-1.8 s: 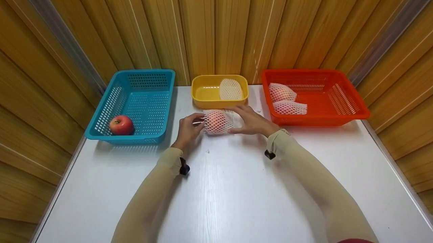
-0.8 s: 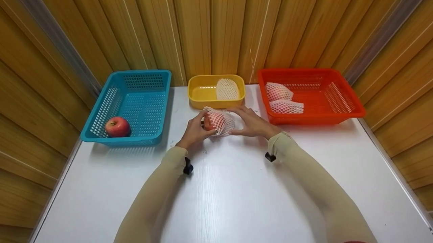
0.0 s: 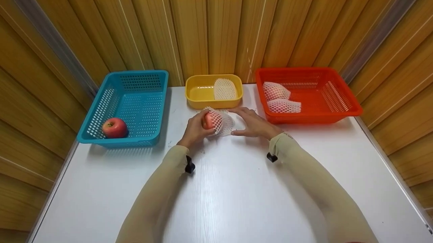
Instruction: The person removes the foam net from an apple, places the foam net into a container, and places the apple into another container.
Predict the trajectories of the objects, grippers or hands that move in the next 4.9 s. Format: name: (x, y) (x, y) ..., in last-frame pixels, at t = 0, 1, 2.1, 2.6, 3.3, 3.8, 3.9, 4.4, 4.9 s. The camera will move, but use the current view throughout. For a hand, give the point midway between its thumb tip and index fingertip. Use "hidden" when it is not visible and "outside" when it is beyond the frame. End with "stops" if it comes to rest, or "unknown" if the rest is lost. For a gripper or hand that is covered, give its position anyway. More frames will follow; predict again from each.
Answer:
red apple: (212, 121) (211, 121) (209, 121) (204, 122) (197, 124) stops
white foam net: (221, 122) (218, 122) (216, 122) (217, 121) (219, 120) (220, 117) (220, 116) (221, 114) (221, 104)
left hand: (217, 122) (216, 122) (214, 123) (211, 123) (206, 125) (201, 128) stops
right hand: (233, 125) (229, 122) (224, 122) (227, 120) (229, 114) (232, 112) (232, 111) (233, 109) (232, 100)

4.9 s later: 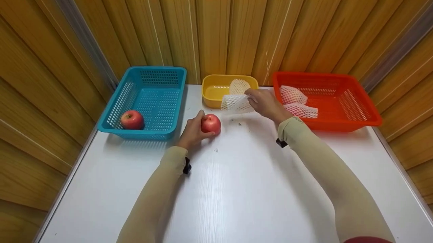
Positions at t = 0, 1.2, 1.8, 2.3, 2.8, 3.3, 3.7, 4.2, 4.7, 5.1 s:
white foam net: (237, 104) (224, 86) (222, 80) (221, 82) (218, 84) (218, 88) stops
right hand: (248, 101) (235, 90) (232, 84) (230, 86) (226, 88) (225, 94) (226, 92) (227, 95) (225, 99) (224, 101)

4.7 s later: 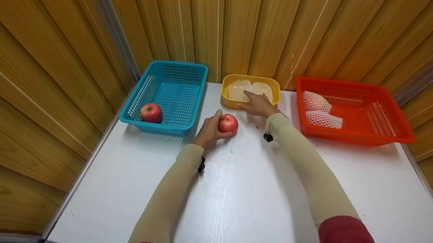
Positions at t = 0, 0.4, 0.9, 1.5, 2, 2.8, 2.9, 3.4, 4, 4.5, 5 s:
red apple: (227, 124) (228, 124) (227, 124) (229, 125) (229, 126) (229, 122) (228, 121) (226, 114) (220, 107) (208, 100) (196, 96)
left hand: (233, 128) (233, 127) (233, 128) (236, 126) (238, 129) (238, 124) (238, 123) (236, 119) (230, 111) (218, 105) (206, 100)

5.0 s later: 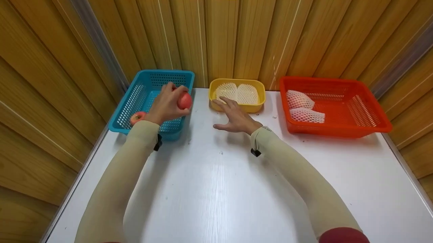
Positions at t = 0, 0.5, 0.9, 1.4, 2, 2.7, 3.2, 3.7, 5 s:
red apple: (183, 101) (175, 100) (170, 102) (166, 105) (165, 108) (162, 110) (163, 113) (166, 119) (169, 124)
left hand: (193, 104) (184, 103) (178, 105) (175, 107) (173, 109) (171, 112) (171, 114) (173, 119) (172, 124)
right hand: (216, 116) (209, 115) (204, 115) unknown

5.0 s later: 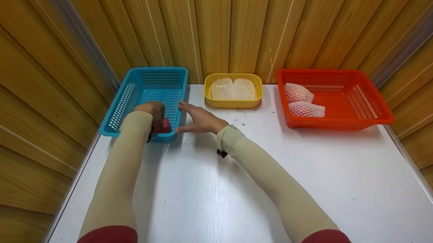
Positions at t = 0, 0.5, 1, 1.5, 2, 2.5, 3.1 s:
left hand: (166, 125) (167, 126) (167, 121) (168, 125) (167, 124) (168, 125) (169, 108)
right hand: (179, 121) (180, 120) (180, 120) (179, 120) (180, 120) (180, 120) (199, 104)

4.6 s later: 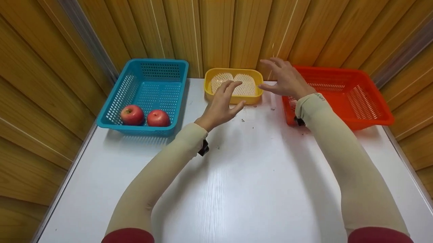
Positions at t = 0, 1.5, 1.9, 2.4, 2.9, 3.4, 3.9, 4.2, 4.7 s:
left hand: (247, 94) (284, 105) (289, 107) (293, 109) (296, 110) stops
right hand: (263, 77) (290, 74) (294, 76) (295, 79) (295, 82) (295, 85) (293, 87) (293, 90) (294, 93)

